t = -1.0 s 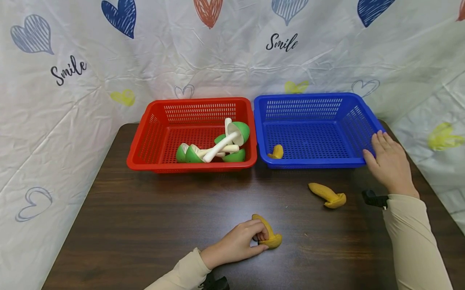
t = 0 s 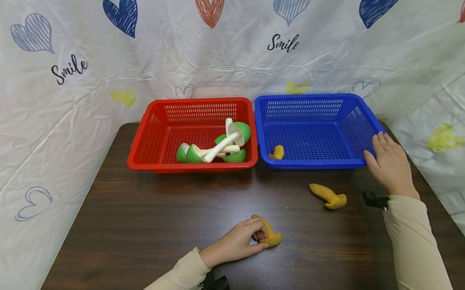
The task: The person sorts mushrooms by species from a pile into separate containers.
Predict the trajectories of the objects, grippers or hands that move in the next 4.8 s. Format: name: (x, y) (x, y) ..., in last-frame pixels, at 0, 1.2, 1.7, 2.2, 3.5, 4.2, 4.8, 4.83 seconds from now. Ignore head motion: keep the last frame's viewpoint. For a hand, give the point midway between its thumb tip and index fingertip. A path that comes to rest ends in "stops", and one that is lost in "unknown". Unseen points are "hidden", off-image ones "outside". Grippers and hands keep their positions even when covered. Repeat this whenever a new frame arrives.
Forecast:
yellow-brown toy mushroom: hidden (271, 217) (273, 215) (271, 205) (278, 161) (282, 150) (287, 152) (287, 152)

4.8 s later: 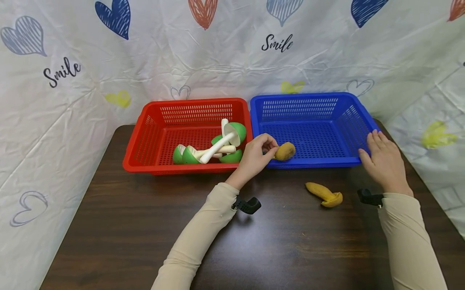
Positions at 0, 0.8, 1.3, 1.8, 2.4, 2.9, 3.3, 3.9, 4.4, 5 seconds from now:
yellow-brown toy mushroom: (283, 151) (320, 153) stops
yellow-brown toy mushroom: (324, 193) (324, 193) (324, 193) (324, 193) (324, 193) (325, 193) (325, 193) (325, 197) (325, 188) (324, 171)
left hand: (284, 148) (287, 153) (295, 160) (313, 175) (342, 201) (342, 203) (340, 205) (336, 204) (331, 195) (329, 178)

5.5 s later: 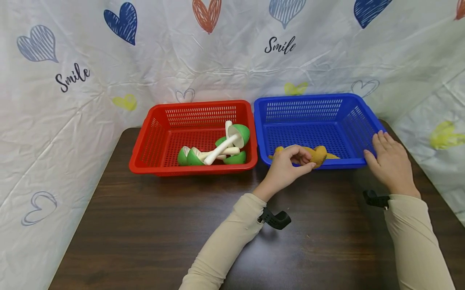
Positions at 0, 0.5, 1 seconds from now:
yellow-brown toy mushroom: (312, 155) (290, 148) (293, 149)
left hand: (319, 163) (303, 155) (303, 155)

